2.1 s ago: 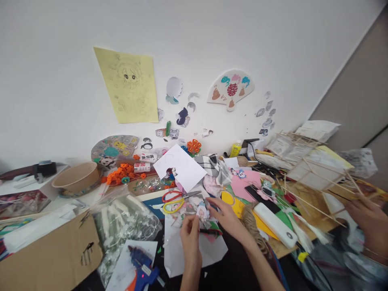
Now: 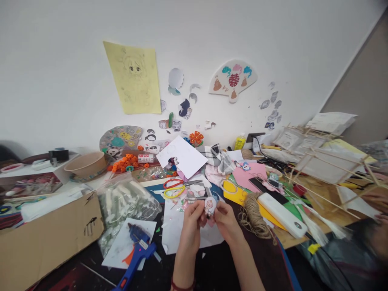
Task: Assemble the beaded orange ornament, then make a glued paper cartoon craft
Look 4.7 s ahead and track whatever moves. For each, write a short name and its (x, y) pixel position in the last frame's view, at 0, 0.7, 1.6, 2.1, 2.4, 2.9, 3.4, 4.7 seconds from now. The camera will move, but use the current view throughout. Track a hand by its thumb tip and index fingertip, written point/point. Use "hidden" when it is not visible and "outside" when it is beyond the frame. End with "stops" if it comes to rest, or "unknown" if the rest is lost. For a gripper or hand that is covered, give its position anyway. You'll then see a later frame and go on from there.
cartoon character paper cutout: (210, 206) (213, 195) (192, 217) stops
white paper sheet with pencil outlines: (182, 157) (183, 157) (192, 167) (245, 171) (255, 190) (240, 193) (244, 184) (231, 180)
left hand: (205, 200)/(205, 212) (189, 169)/(188, 172) (179, 201)/(182, 205) (171, 219)/(174, 218) (181, 189)/(177, 186) (181, 180)/(177, 176) (175, 192)/(172, 182) (188, 206)/(182, 194)
right hand: (214, 210)/(213, 214) (219, 196)/(217, 199) (217, 195)/(205, 191) (228, 209)/(228, 206) (247, 206)/(249, 197) (237, 209)/(237, 210) (233, 200)/(232, 202) (213, 197)/(212, 208)

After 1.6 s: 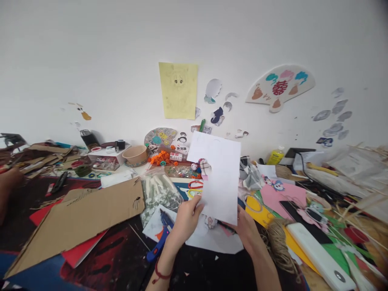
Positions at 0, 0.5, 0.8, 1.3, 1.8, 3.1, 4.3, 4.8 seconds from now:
white paper sheet with pencil outlines: (217, 176) (275, 193) (284, 216) (265, 214) (271, 207) (256, 199) (255, 202) (251, 200)
red and yellow handled scissors: (196, 187) (196, 187) (204, 190) (206, 187) (200, 190) (206, 199) (204, 196) (205, 194)
left hand: (203, 205)/(205, 208) (194, 217)/(196, 216) (204, 192)/(201, 188) (205, 184)/(202, 180) (199, 195)/(198, 186) (210, 211)/(206, 198) (206, 201)/(204, 196) (203, 199)/(200, 198)
right hand: (239, 210)/(227, 202) (249, 226)/(249, 222) (270, 230)/(275, 221) (258, 229)/(259, 229) (255, 220)/(254, 221) (235, 210)/(232, 220) (235, 213)/(231, 222) (234, 215)/(230, 225)

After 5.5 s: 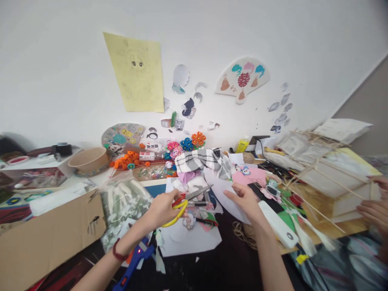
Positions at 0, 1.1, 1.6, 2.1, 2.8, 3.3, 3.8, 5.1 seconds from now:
white paper sheet with pencil outlines: (229, 196) (212, 199) (210, 204) (209, 207) (215, 221) (220, 225) (223, 221) (205, 181)
red and yellow handled scissors: (183, 202) (188, 194) (185, 196) (181, 200) (181, 203) (184, 203) (187, 201) outside
small white paper piece: hidden hidden hidden hidden (206, 168) (205, 172) (203, 177) (183, 193)
left hand: (184, 210)/(178, 204) (192, 200)/(186, 186) (184, 201)/(181, 191) (183, 198)/(176, 197) (184, 205)/(178, 197) (187, 207)/(180, 199) (194, 206)/(182, 206) outside
right hand: (225, 192)/(223, 188) (223, 183)/(226, 191) (220, 185)/(220, 189) (216, 185)/(215, 182) (212, 185)/(213, 189) (212, 188)/(211, 190) (211, 189)/(213, 193) (224, 147)/(226, 141)

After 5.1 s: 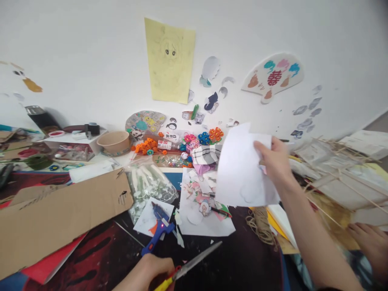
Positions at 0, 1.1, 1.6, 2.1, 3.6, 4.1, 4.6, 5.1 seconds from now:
cartoon character paper cutout: (205, 209) (205, 209) (205, 209) (205, 209) (208, 170) (209, 167) stops
white paper sheet with pencil outlines: (244, 170) hidden (150, 159) stops
red and yellow handled scissors: (177, 275) hidden (147, 198) (147, 174) (143, 178) stops
small white paper piece: (206, 186) (206, 186) (208, 187) (211, 187) (221, 156) (220, 151) stops

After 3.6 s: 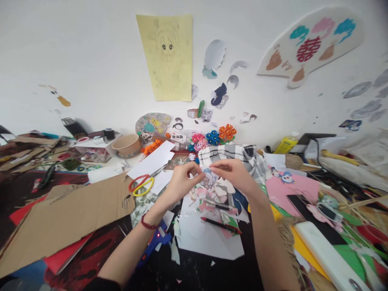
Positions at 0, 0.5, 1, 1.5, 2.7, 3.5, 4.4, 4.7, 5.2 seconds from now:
cartoon character paper cutout: (207, 179) (209, 174) (209, 175) (209, 174) (211, 173) (211, 174) (208, 176) (203, 181) (207, 229)
small white paper piece: (205, 171) (206, 164) (206, 167) (207, 166) (214, 167) (216, 168) (211, 168) (196, 176) (198, 226)
left hand: (205, 174)/(202, 176) (206, 170)/(203, 171) (206, 171)/(202, 172) (206, 171)/(202, 169) (212, 168)/(207, 169) (212, 168)/(209, 169) (206, 170)/(205, 174) (202, 180)/(200, 186) (197, 234)/(197, 223)
right hand: (210, 170)/(209, 170) (213, 170)/(211, 169) (213, 170)/(211, 169) (215, 168)/(211, 168) (216, 169)/(218, 175) (214, 170)/(217, 176) (208, 172)/(215, 178) (203, 179)/(215, 186) (206, 231)/(212, 237)

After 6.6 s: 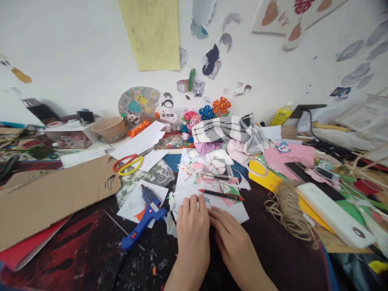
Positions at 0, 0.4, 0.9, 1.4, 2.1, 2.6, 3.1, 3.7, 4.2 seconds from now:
cartoon character paper cutout: (205, 214) (206, 213) (205, 211) (208, 214) (204, 206) (204, 208) (206, 206) (203, 208) (176, 229)
blue hot glue gun: (151, 210) (150, 210) (151, 210) (134, 213) (144, 222) (146, 223) (148, 226) (157, 228) (157, 230)
left hand: (198, 210)/(203, 200) (137, 234)/(128, 221) (148, 223)/(138, 210) (124, 230)/(121, 212) (128, 244)/(131, 220) (130, 244)/(135, 222) (129, 248)/(136, 225) (146, 247)/(145, 226) (172, 241)/(161, 235)
right hand: (222, 228)/(204, 214) (219, 222)/(206, 213) (211, 219)/(208, 210) (205, 216)/(203, 210) (205, 212)/(204, 216) (203, 211)/(206, 217) (211, 209)/(210, 216) (208, 216)/(207, 222) (179, 246)/(173, 243)

